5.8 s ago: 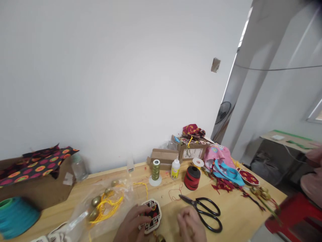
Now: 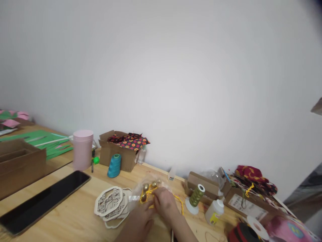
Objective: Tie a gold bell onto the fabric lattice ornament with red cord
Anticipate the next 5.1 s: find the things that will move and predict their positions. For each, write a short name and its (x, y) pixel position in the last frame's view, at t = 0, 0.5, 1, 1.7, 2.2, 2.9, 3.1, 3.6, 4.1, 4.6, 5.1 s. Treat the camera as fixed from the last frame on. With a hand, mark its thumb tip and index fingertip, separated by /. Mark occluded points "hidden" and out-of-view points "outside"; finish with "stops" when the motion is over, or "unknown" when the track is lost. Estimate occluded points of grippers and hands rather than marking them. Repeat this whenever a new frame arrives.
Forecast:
thin red cord: hidden hidden hidden (165, 184) (163, 188) (168, 193) (175, 200) (195, 215) (192, 217) (185, 212) (185, 212)
left hand: (149, 220)/(160, 212) (152, 225)/(159, 222) (151, 225)/(160, 218) (155, 220)/(161, 219) (155, 218)/(161, 221) (167, 194)/(169, 196) (173, 205)/(174, 203) (194, 217)/(195, 219) (189, 218)/(193, 221) (183, 213)/(186, 217) (184, 214)/(184, 220)
right hand: (154, 196)/(153, 194) (165, 191)/(165, 186) unknown

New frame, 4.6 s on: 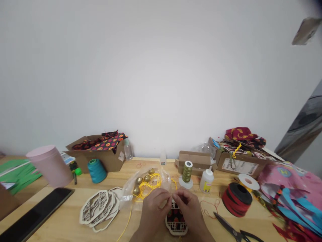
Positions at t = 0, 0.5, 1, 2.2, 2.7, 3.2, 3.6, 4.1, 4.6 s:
thin red cord: (172, 195) (171, 195) (174, 196) (174, 191) (184, 190) (170, 208) (167, 206) (170, 198) (179, 195)
left hand: (170, 196)/(173, 199) (171, 196)/(172, 202) (174, 197)/(176, 200) (165, 192)/(163, 202) unknown
right hand: (172, 194)/(173, 201) (174, 196)/(173, 202) (175, 196)/(174, 201) (178, 193)/(179, 196) (189, 186)/(190, 195) (170, 203)/(172, 208) (170, 205)/(169, 211) (175, 199)/(171, 204) (193, 187)/(188, 182)

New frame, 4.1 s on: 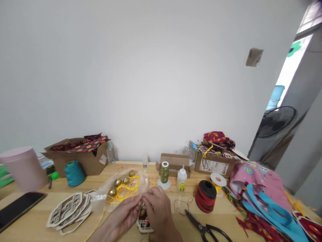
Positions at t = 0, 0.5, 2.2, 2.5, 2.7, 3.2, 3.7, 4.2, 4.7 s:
white glue bottle with yellow label: (182, 179) (182, 179) (182, 179) (182, 179) (181, 181) (173, 183) (170, 179) (171, 184) (173, 188)
thin red cord: (142, 197) (149, 194) (142, 194) (143, 196) (144, 199) (144, 197) (147, 199) (145, 196) (148, 200)
left hand: (142, 197)/(141, 197) (142, 198)/(143, 203) (141, 196)/(142, 199) (143, 199)/(144, 199) (144, 200)/(145, 201) (145, 198)/(145, 200) (146, 200)/(144, 196) (143, 192)/(144, 197) (145, 202)/(147, 204)
right hand: (145, 198)/(141, 202) (163, 185)/(160, 181) unknown

